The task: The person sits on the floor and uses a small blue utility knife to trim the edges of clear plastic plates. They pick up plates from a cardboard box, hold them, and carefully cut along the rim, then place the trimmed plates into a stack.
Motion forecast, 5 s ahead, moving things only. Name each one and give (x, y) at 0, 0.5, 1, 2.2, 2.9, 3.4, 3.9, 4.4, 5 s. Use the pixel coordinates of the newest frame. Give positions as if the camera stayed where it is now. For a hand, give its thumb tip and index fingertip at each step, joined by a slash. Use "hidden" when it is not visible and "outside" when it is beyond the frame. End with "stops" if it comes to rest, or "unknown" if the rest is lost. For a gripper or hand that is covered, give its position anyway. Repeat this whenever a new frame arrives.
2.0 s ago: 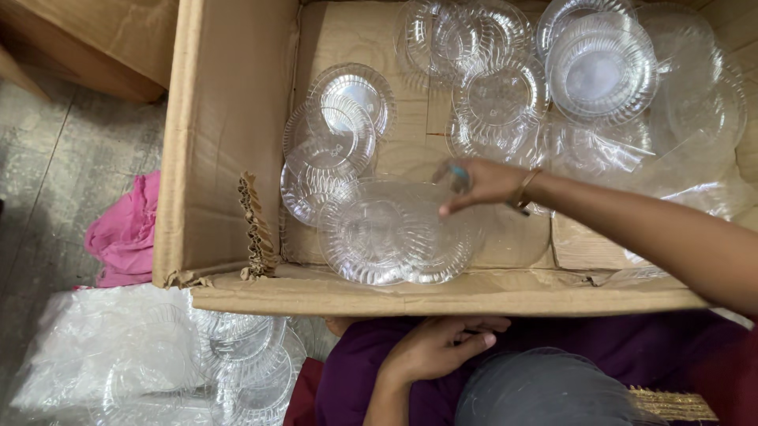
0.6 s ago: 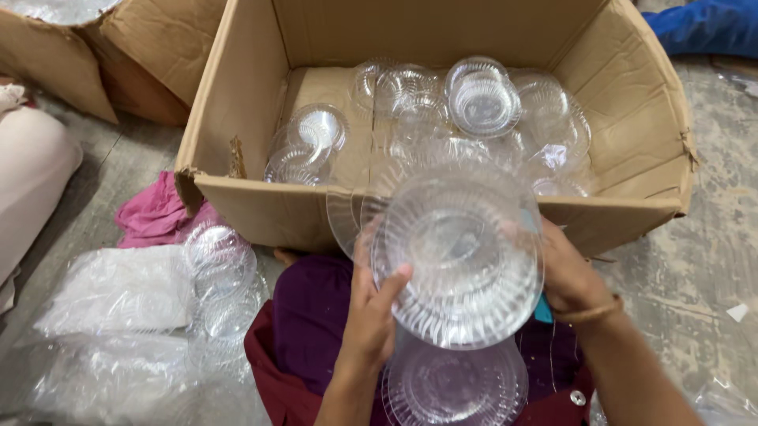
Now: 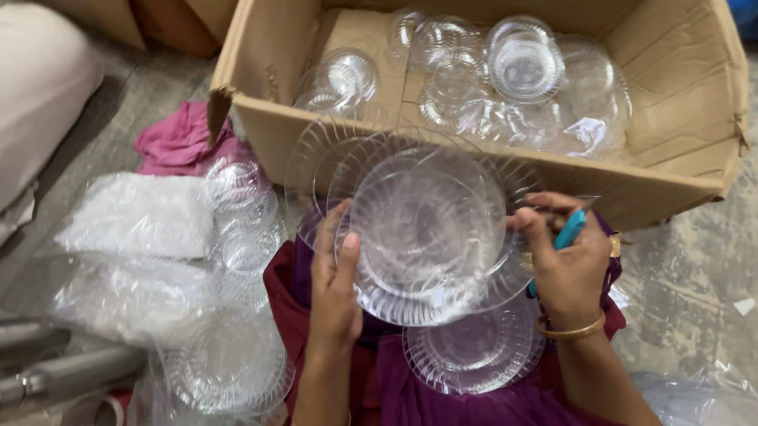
blue utility knife: (564, 239) (585, 239) (605, 264) (590, 305) (676, 393) outside outside (591, 303) (600, 297)
bunch of clear plastic plates: (424, 227) (342, 254) (359, 256) stops
clear plastic plate: hidden (502, 212) (530, 224) (522, 226) (458, 225) (437, 224) (437, 229) (490, 246) (513, 256)
left hand: (353, 238)/(351, 207) (299, 246)/(295, 223) (328, 238)/(290, 206) (546, 357)/(487, 235) (421, 256)/(401, 210) (402, 258)/(392, 214) (434, 272)/(386, 210) (469, 286)/(431, 219) (481, 295)/(452, 223)
right hand: (523, 215)/(537, 201) (570, 194)/(563, 188) (597, 219)/(591, 213) (579, 265)/(588, 231) outside/(674, 317) unknown

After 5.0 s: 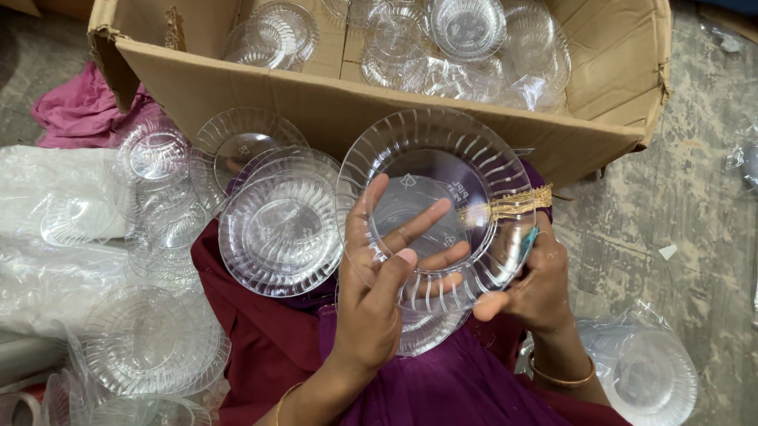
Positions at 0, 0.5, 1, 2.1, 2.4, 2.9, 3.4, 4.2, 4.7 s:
blue utility knife: (525, 248) (510, 255) (509, 245) (501, 245) (542, 235) (540, 234) (518, 238) (522, 238) (527, 230)
clear plastic plate: (436, 211) (427, 205) (431, 187) (438, 177) (469, 173) (465, 185) (452, 181) (458, 173) (459, 162)
left hand: (403, 252)/(376, 180) (403, 247)/(370, 181) (418, 233)/(373, 172) (438, 222)/(394, 169) (439, 217)/(433, 182) (439, 225)/(415, 174) (439, 222)/(408, 170) (450, 220)/(415, 174) (431, 205)/(436, 187)
right hand: (480, 314)/(497, 249) (480, 297)/(496, 255) (492, 267)/(484, 240) (465, 275)/(483, 220) (484, 274)/(523, 211) (482, 280)/(519, 210) (483, 263)/(499, 222) (488, 262)/(506, 221) (517, 238)/(502, 232)

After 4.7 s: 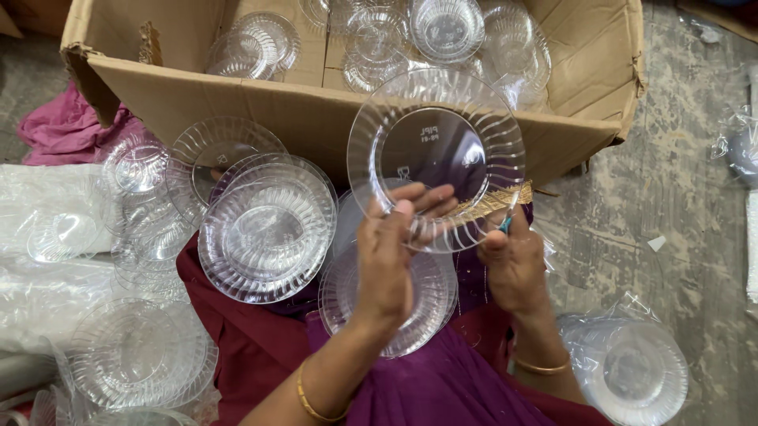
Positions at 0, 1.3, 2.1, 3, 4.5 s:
blue utility knife: (506, 225) (502, 230) (547, 246) (566, 262) (515, 235)
bunch of clear plastic plates: (268, 231) (268, 231) (268, 231) (281, 222) (277, 221)
clear plastic plate: (435, 161) (428, 176) (443, 162) (464, 261) (387, 272)
left hand: (408, 204)/(414, 187) (414, 217)/(391, 175) (427, 206)/(413, 159) (226, 213)/(203, 191) (199, 188)/(215, 178)
right hand: (495, 234)/(483, 228) (463, 256)/(487, 211) (556, 205)/(538, 185) (534, 233)/(528, 229) (510, 228)/(501, 195)

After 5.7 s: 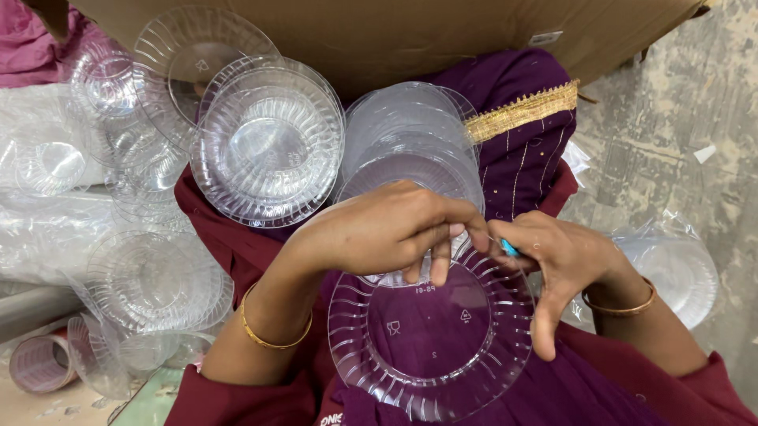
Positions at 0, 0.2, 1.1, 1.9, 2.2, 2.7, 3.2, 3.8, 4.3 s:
blue utility knife: (509, 247) (509, 256) (518, 306) (620, 221) (562, 249) (574, 225) (592, 217) (611, 208) (588, 214)
clear plastic plate: (431, 322) (430, 328) (419, 344) (442, 250) (440, 248) (482, 154) (472, 146) (498, 169) (487, 158)
left hand: (432, 231)/(480, 243) (433, 235)/(478, 246) (428, 255)/(454, 260) (399, 160)/(426, 157) (393, 141)/(422, 140) (462, 216)/(461, 134) (447, 195)/(462, 144) (464, 204)/(484, 163) (460, 200)/(475, 156)
right hand: (557, 353)/(488, 257) (561, 361)/(492, 231) (531, 358)/(518, 305) (582, 206)/(586, 193) (548, 243)/(518, 224) (544, 199)/(540, 177) (544, 257)/(571, 211) (545, 291)/(592, 210) (537, 270)/(567, 218)

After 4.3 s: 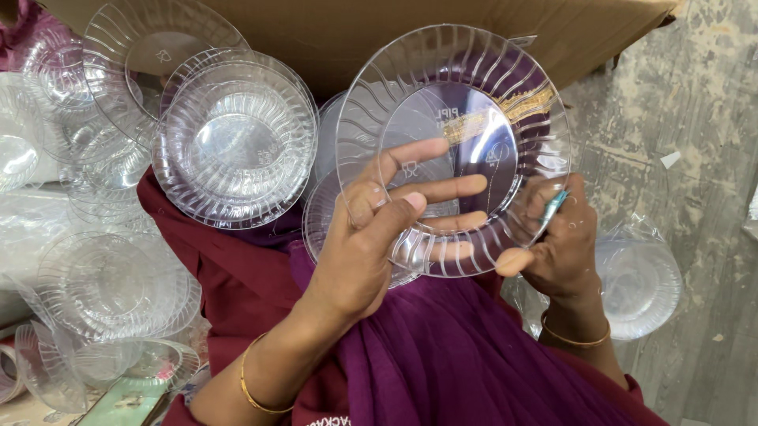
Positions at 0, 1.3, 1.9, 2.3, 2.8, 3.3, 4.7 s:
blue utility knife: (552, 209) (508, 201) (564, 198) (558, 203) (558, 216) (534, 192) (559, 187)
bunch of clear plastic plates: (235, 141) (235, 141) (235, 141) (235, 141) (235, 141) (253, 135) (228, 143)
clear plastic plate: (454, 151) (465, 79) (486, 98) (480, 113) (452, 182) (378, 225) (378, 225)
left hand: (420, 193)/(439, 149) (456, 147)/(455, 88) (463, 155)/(471, 107) (459, 163)/(469, 115) (183, 111)/(147, 71) (174, 132)/(154, 123) (332, 129)/(349, 60)
right hand: (502, 266)/(533, 214) (486, 214)/(496, 171) (556, 170)/(573, 129) (541, 172)/(586, 111) (524, 198)/(545, 139) (501, 187)/(510, 153) (535, 145)/(534, 117)

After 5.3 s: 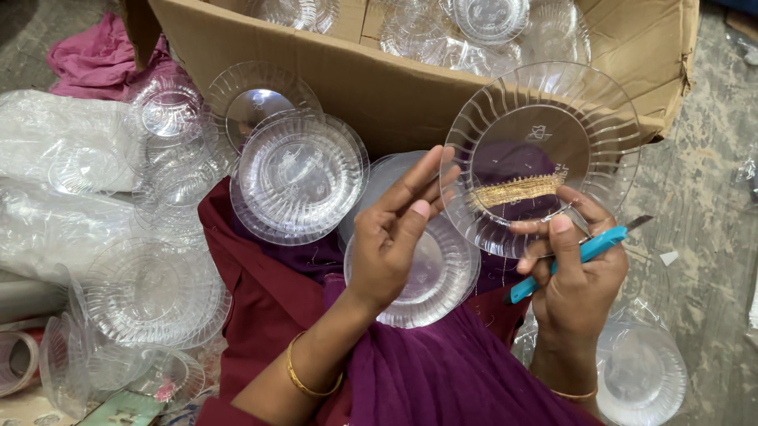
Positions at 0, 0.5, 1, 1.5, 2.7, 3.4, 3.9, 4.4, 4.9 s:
blue utility knife: (574, 260) (565, 265) (592, 268) (568, 303) (557, 335) (554, 347) (561, 359) (557, 372) (540, 362)
clear plastic plate: (539, 160) (541, 159) (497, 197) (439, 321) (448, 368) (442, 373) (439, 372) (430, 372) (426, 374)
left hand: (425, 203)/(432, 152) (459, 220)/(433, 158) (403, 188)/(408, 149) (440, 231)/(462, 217) (501, 287)/(510, 304) (489, 314)/(499, 314) (474, 316)/(493, 306) (458, 321)/(489, 305) (460, 318)/(482, 302)
right hand: (563, 216)/(565, 194) (556, 220)/(561, 196) (594, 230)/(592, 200) (534, 286)/(529, 260) outside/(548, 339) outside/(543, 325) outside/(555, 361) outside/(545, 364) outside/(537, 331)

